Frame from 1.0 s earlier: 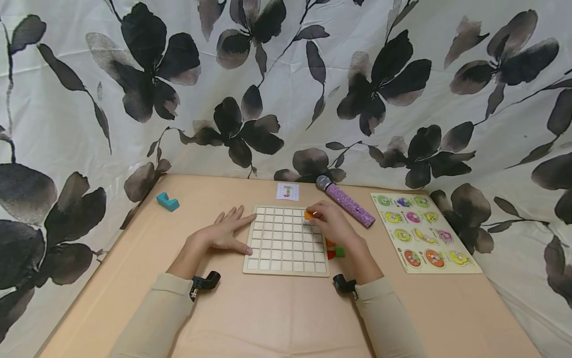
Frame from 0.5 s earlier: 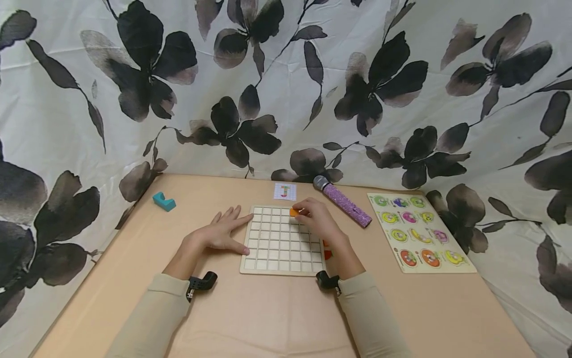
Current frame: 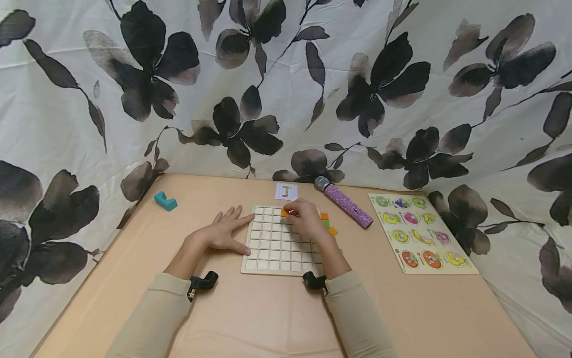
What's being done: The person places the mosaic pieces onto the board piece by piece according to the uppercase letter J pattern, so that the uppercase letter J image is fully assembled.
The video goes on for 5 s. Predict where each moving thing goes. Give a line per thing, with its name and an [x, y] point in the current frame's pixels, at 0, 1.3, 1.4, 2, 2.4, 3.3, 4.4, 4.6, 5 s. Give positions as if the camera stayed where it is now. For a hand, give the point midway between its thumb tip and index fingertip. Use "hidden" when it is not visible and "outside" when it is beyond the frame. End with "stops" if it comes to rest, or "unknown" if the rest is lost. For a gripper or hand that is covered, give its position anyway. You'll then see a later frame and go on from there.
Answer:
right hand: [282, 214] [274, 219] [274, 219] [275, 219] [275, 219] [274, 214] [302, 206] [308, 206] [315, 209]

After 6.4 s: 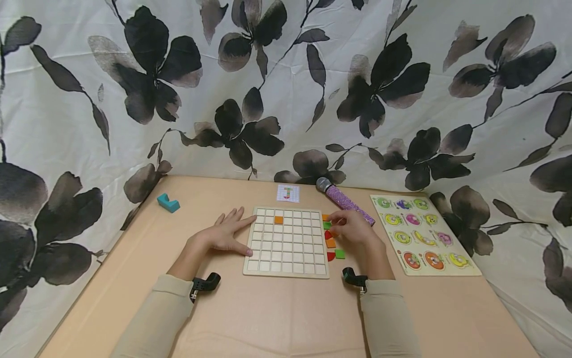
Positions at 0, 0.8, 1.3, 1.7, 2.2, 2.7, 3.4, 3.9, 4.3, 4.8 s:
green square mosaic tile: [327, 225] [326, 225] [327, 225] [327, 225] [327, 224] [324, 220] [313, 219] [303, 219] [297, 216] [293, 215]
right hand: [327, 226] [326, 225] [326, 225] [325, 224] [327, 223] [323, 217] [311, 218] [302, 218] [297, 215] [293, 216]

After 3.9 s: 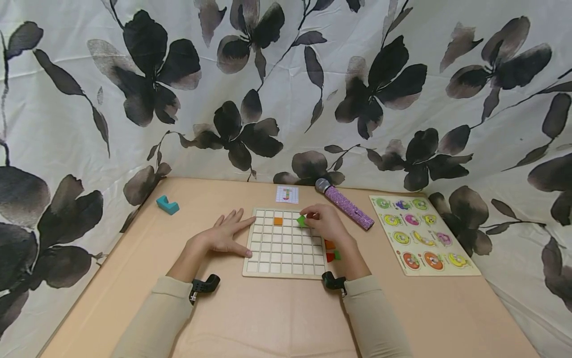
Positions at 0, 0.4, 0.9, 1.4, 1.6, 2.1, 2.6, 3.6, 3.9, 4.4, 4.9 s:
green square mosaic tile: [301, 220] [296, 216] [292, 216] [288, 218] stops
right hand: [301, 218] [295, 216] [292, 217] [287, 219] [287, 220] [287, 221] [287, 222] [286, 220] [286, 218] [293, 211] [307, 208]

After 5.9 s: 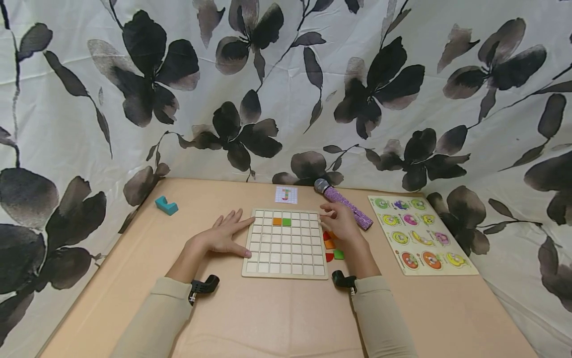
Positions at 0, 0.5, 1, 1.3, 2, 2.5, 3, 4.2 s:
orange square mosaic tile: [324, 218] [324, 218] [324, 219] [324, 219] [324, 219] [323, 216] [316, 215] [296, 217]
right hand: [319, 212] [321, 216] [321, 218] [321, 220] [321, 219] [319, 215] [311, 214] [290, 218]

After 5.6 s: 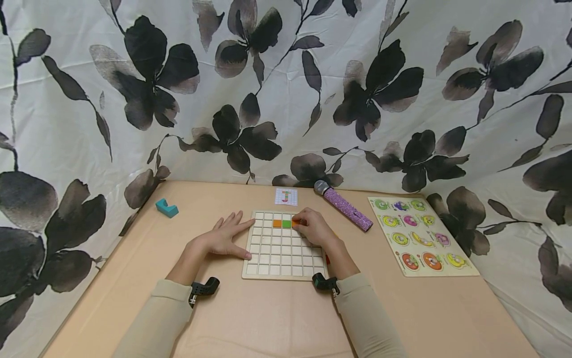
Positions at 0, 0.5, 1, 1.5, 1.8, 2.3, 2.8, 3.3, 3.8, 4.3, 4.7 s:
right hand: [290, 224] [290, 224] [291, 224] [289, 221] [291, 218] [299, 216] [308, 216] [318, 218] [325, 223] [329, 233] [331, 236]

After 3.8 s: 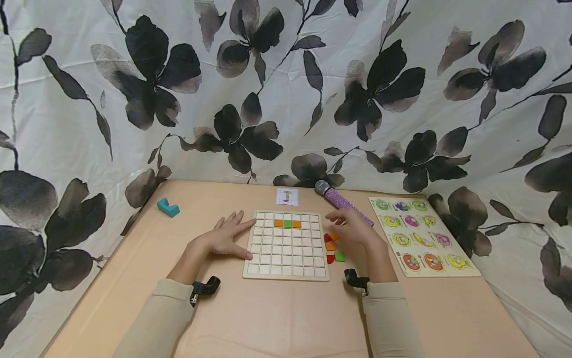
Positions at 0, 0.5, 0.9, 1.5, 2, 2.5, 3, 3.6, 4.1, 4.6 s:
yellow-orange square mosaic tile: [333, 236] [333, 236] [333, 235] [333, 234] [334, 234] [333, 233] [331, 230] [324, 227] [310, 226] [302, 222]
right hand: [326, 223] [330, 233] [332, 236] [332, 237] [332, 236] [332, 233] [329, 230] [324, 228] [310, 227] [301, 223]

